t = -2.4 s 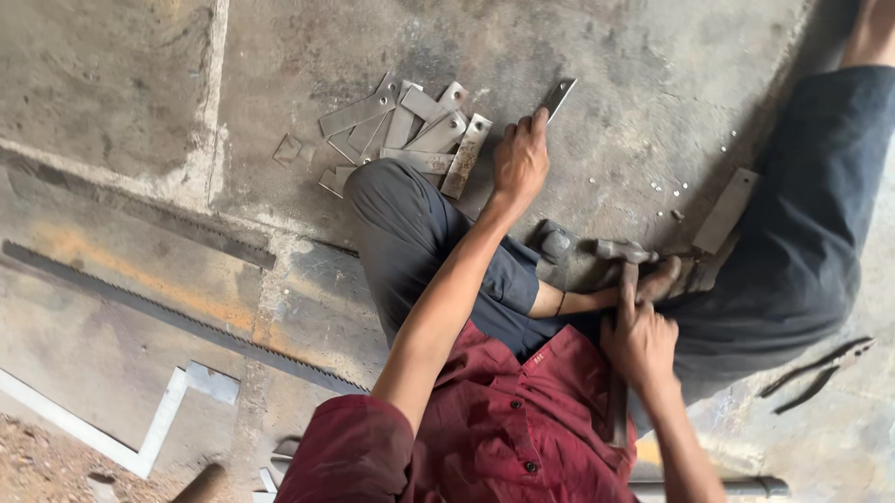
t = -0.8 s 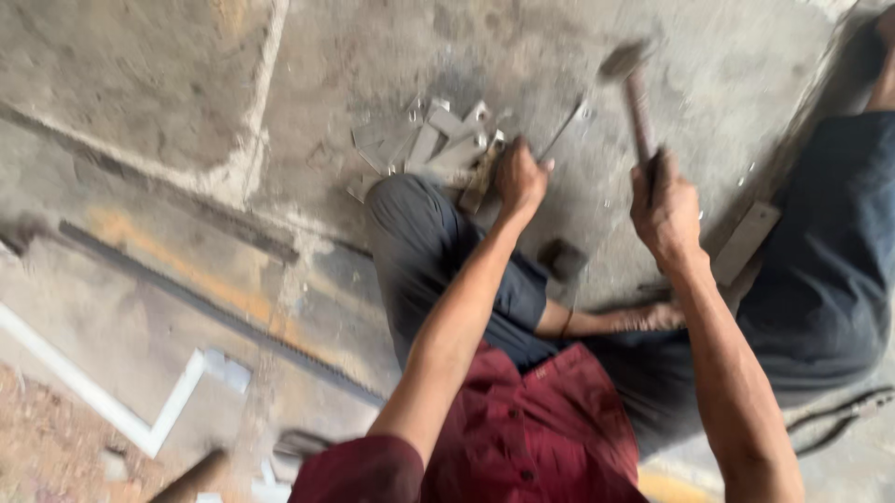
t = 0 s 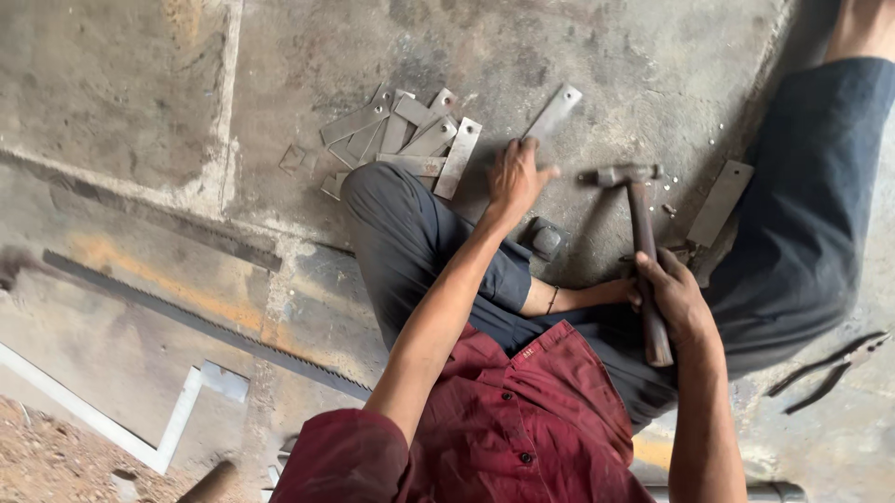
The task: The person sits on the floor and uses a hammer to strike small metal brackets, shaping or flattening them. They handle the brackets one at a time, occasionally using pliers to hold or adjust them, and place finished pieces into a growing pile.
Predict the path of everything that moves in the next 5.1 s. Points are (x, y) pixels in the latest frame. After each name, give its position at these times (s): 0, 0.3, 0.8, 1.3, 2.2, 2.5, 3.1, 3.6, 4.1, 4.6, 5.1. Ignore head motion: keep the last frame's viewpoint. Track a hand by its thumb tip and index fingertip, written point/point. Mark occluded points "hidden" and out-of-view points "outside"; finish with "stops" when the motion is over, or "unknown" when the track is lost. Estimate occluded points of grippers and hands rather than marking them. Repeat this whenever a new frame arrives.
ball-peen hammer: (645, 245) (652, 240) (606, 192) (742, 138) (644, 121) (684, 88) (613, 312) (613, 312) (613, 312) (615, 308) (612, 319)
small square metal block: (544, 239) (555, 233) (520, 146) (543, 122) (574, 77) (579, 63) (559, 171) (541, 221) stops
flat metal bracket with a hole: (551, 117) (556, 114) (556, 114) (556, 114) (556, 114) (556, 114) (556, 114) (564, 101) outside outside outside
flat metal bracket with a hole: (720, 203) (720, 203) (720, 203) (720, 203) (720, 203) (720, 203) (720, 203) (632, 133) (568, 16) outside outside
flat metal bracket with a hole: (428, 141) (428, 141) (428, 141) (428, 141) (428, 141) (428, 141) (428, 141) (428, 141) (428, 141) (428, 141) (489, 98)
left hand: (549, 164)/(531, 133) (551, 271)/(567, 238) (530, 161)/(513, 125) (553, 146)/(531, 100) (590, 95)/(569, 44) (589, 97)/(571, 43) (563, 180)/(557, 141) (537, 138)/(530, 106) (488, 18)/(480, 28) (426, 127)/(421, 113) (493, 110)/(494, 98)
right hand: (638, 255)/(632, 263) (644, 254)/(644, 239) (601, 247)/(632, 205) (646, 198)/(682, 178) (633, 170)/(653, 160) (638, 144)/(667, 134) (676, 223)/(714, 208) (639, 148)/(661, 136) (572, 42)/(593, 17) (604, 293)/(631, 259) (603, 316)/(604, 299)

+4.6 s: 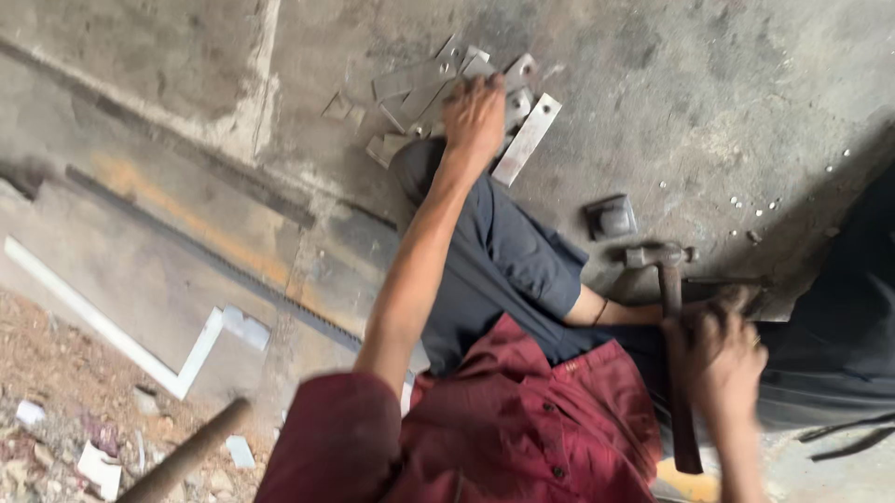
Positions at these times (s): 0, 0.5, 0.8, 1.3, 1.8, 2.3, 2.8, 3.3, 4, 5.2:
ball-peen hammer: (675, 335) (669, 345) (851, 299) outside (744, 155) (792, 106) (750, 212) (754, 99) (730, 286) (772, 123)
small square metal block: (610, 218) (610, 218) (610, 218) (610, 218) (610, 218) (610, 218) (610, 218) (610, 218) (610, 218) (638, 101)
flat metal bracket with a hole: (509, 115) (577, 84) (682, 67) (653, 88) (649, 96) (655, 74) (651, 85) (660, 73) (678, 76) (688, 48)
left hand: (497, 104)/(493, 87) (578, 97)/(582, 83) (658, 79)/(672, 22) (620, 105)/(584, 18) (616, 97)/(590, 11) (622, 91)/(592, 5) (631, 117)/(615, 82) (629, 110)/(615, 76) (656, 131)/(651, 76) (646, 130)/(628, 68)
right hand: (668, 320)/(708, 289) (662, 346)/(666, 324) (749, 312)/(807, 310) (868, 234)/(891, 235) (721, 199)/(751, 176) (736, 147)/(783, 111) (734, 249)/(771, 218) (726, 165)/(773, 115) (726, 301)/(715, 285) (732, 186)/(773, 160)

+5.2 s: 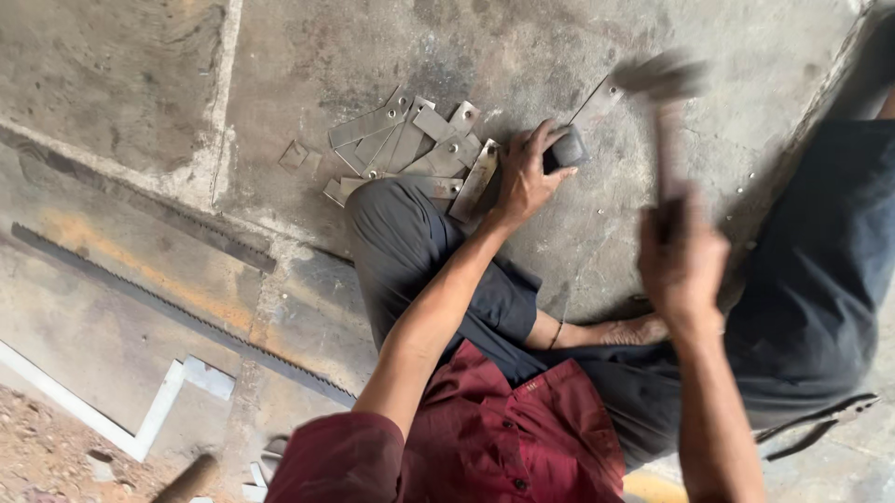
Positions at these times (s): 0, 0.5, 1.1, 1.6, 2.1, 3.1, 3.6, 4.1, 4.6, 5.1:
ball-peen hammer: (670, 165) (770, 115) (825, 104) (690, 182) (684, 287) (732, 297) (784, 230) (594, 208) (599, 207) (650, 295)
small square metal block: (564, 148) (593, 104) (608, 83) (601, 76) (628, 254) stops
flat metal bracket with a hole: (590, 115) (590, 115) hidden hidden (584, 145) hidden hidden hidden hidden hidden
flat metal bracket with a hole: (475, 179) (475, 179) (475, 179) (475, 179) (475, 179) (523, 206) (538, 188) (550, 192) stops
left hand: (574, 172)/(551, 121) (601, 135)/(578, 67) (623, 106)/(609, 45) (625, 95)/(605, 48) (573, 179)/(551, 142) (514, 223)/(503, 189) (535, 209)/(500, 198) (552, 209)/(521, 201) (553, 206)/(522, 202) (547, 215)/(526, 197)
right hand: (645, 219)/(674, 195) (717, 191)/(726, 200) (756, 183)/(765, 183) (671, 220)/(691, 210) (672, 294)/(683, 297) (719, 324)/(710, 323) (731, 290)/(739, 286) (591, 264)/(614, 250) (602, 251)/(614, 250) (593, 281)/(614, 273)

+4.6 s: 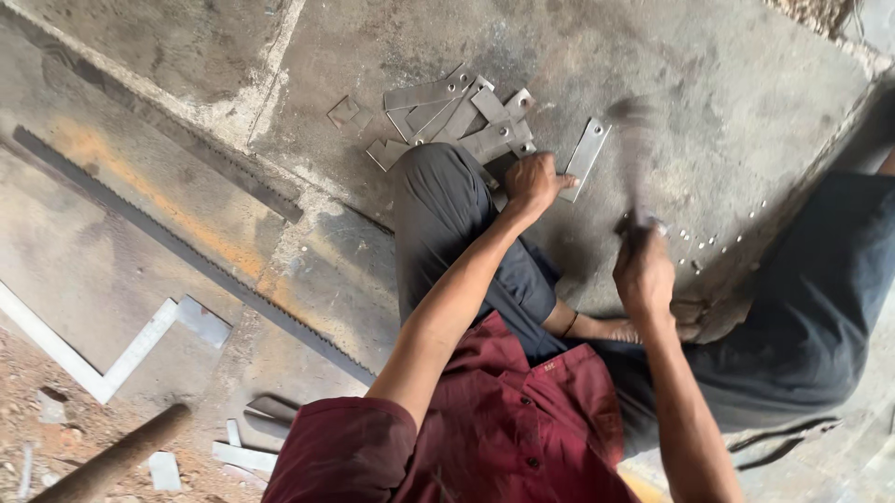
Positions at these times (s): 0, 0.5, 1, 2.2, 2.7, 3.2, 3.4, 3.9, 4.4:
ball-peen hammer: (636, 182) (657, 274) (610, 172) outside (818, 275) (721, 237) outside (783, 256) (713, 302)
small square metal block: (653, 228) (653, 228) (653, 228) (615, 199) (625, 187) (652, 159) (657, 123) (665, 129) (621, 289)
flat metal bracket with a hole: (585, 159) (583, 157) (560, 140) (648, 160) (648, 160) (648, 160) (648, 160) (648, 160) (666, 165)
left hand: (578, 180)/(548, 172) (569, 188)/(553, 168) (548, 166)/(527, 150) (623, 214)/(636, 171) (625, 201)/(626, 136) (642, 176)/(647, 120) (652, 156)/(660, 91) (652, 161)/(656, 103) (634, 190)/(627, 150)
right hand: (631, 223)/(642, 224) (607, 254)/(627, 250) (593, 228)/(629, 198) (763, 405)/(807, 414) (728, 324)/(737, 326) (684, 284)/(705, 295) (824, 312)/(833, 305) (716, 310)/(732, 319) (682, 325)/(686, 331)

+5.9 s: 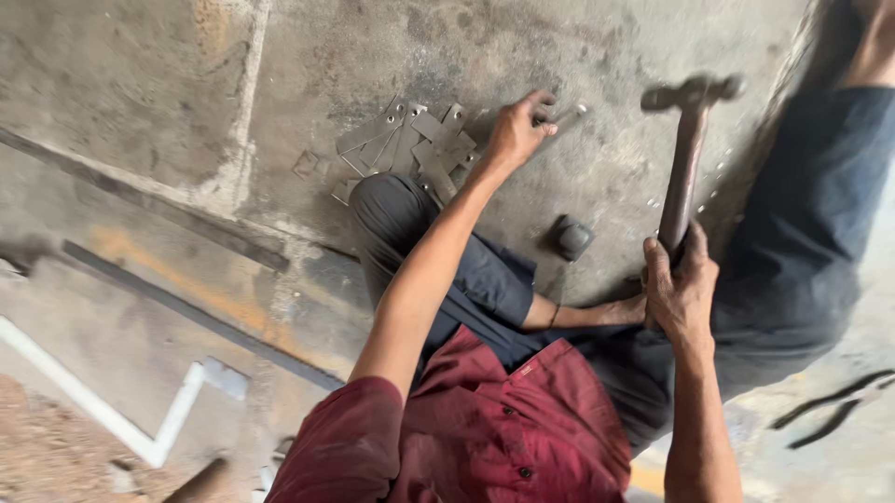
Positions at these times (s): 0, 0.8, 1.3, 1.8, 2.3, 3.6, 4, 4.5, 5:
ball-peen hammer: (682, 182) (650, 132) (671, 115) (668, 137) (790, 198) (759, 196) (792, 193) (647, 144) (715, 140)
small square metal block: (571, 238) (571, 238) (571, 238) (571, 238) (571, 238) (547, 139) (553, 131) (569, 95) (562, 102)
left hand: (547, 137)/(544, 103) (537, 159)/(508, 103) (539, 153)/(514, 111) (541, 158)/(525, 127) (567, 207)/(559, 165) (559, 166)/(543, 115) (575, 152)/(558, 105) (588, 132)/(566, 77) (570, 130)/(550, 79)
right hand: (653, 241)/(677, 218) (638, 206)/(665, 175) (653, 199)/(681, 174) (655, 196)/(682, 168) (703, 242)/(735, 235) (709, 170)/(714, 172) (695, 182)/(710, 191) (643, 186)/(664, 187) (657, 172)/(670, 175)

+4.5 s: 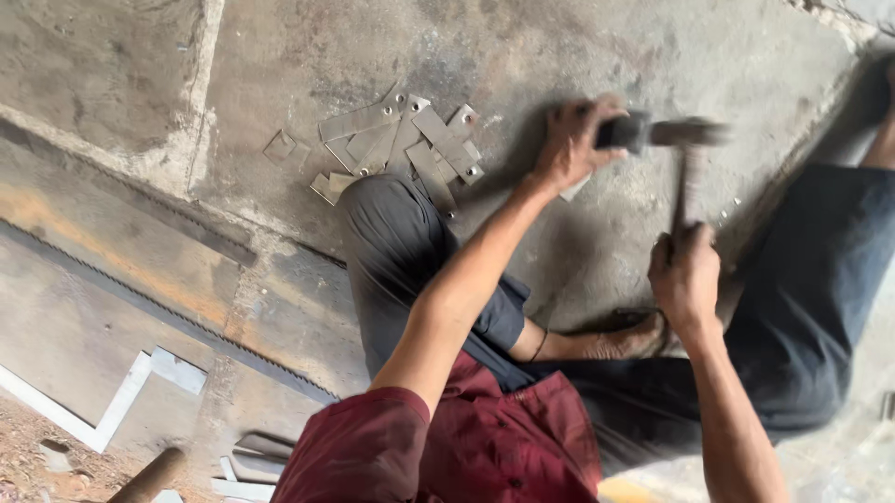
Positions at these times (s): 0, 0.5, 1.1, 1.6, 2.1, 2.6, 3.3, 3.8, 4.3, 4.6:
ball-peen hammer: (685, 198) (773, 225) (669, 302) (666, 298) (665, 319) (718, 304) outside (725, 179) (672, 202) (711, 198)
small square metal block: (625, 133) (616, 138) (604, 236) (596, 304) stops
flat metal bracket with a hole: (585, 176) (585, 176) (598, 163) (608, 152) (561, 82) hidden hidden hidden hidden hidden
flat metal bracket with a hole: (446, 144) (446, 144) (446, 144) (446, 144) (466, 144) (485, 143) (588, 183) (587, 192) (584, 179) (588, 163)
left hand: (619, 164)/(614, 104) (601, 159)/(597, 101) (624, 167)/(652, 115) (584, 184)/(574, 144) (554, 99)/(531, 76) (456, 136)/(475, 108) (560, 187)/(528, 156) (561, 185)/(530, 147) (561, 177)/(532, 143) (561, 180)/(536, 150)
right hand: (671, 241)/(692, 247) (701, 240)/(717, 248) (662, 303)/(668, 297) (658, 298)/(667, 295) (657, 318)/(670, 320) (716, 307)/(706, 297) (788, 284)/outside (705, 238)/(740, 210) (661, 242)/(696, 211) (674, 230)/(718, 206)

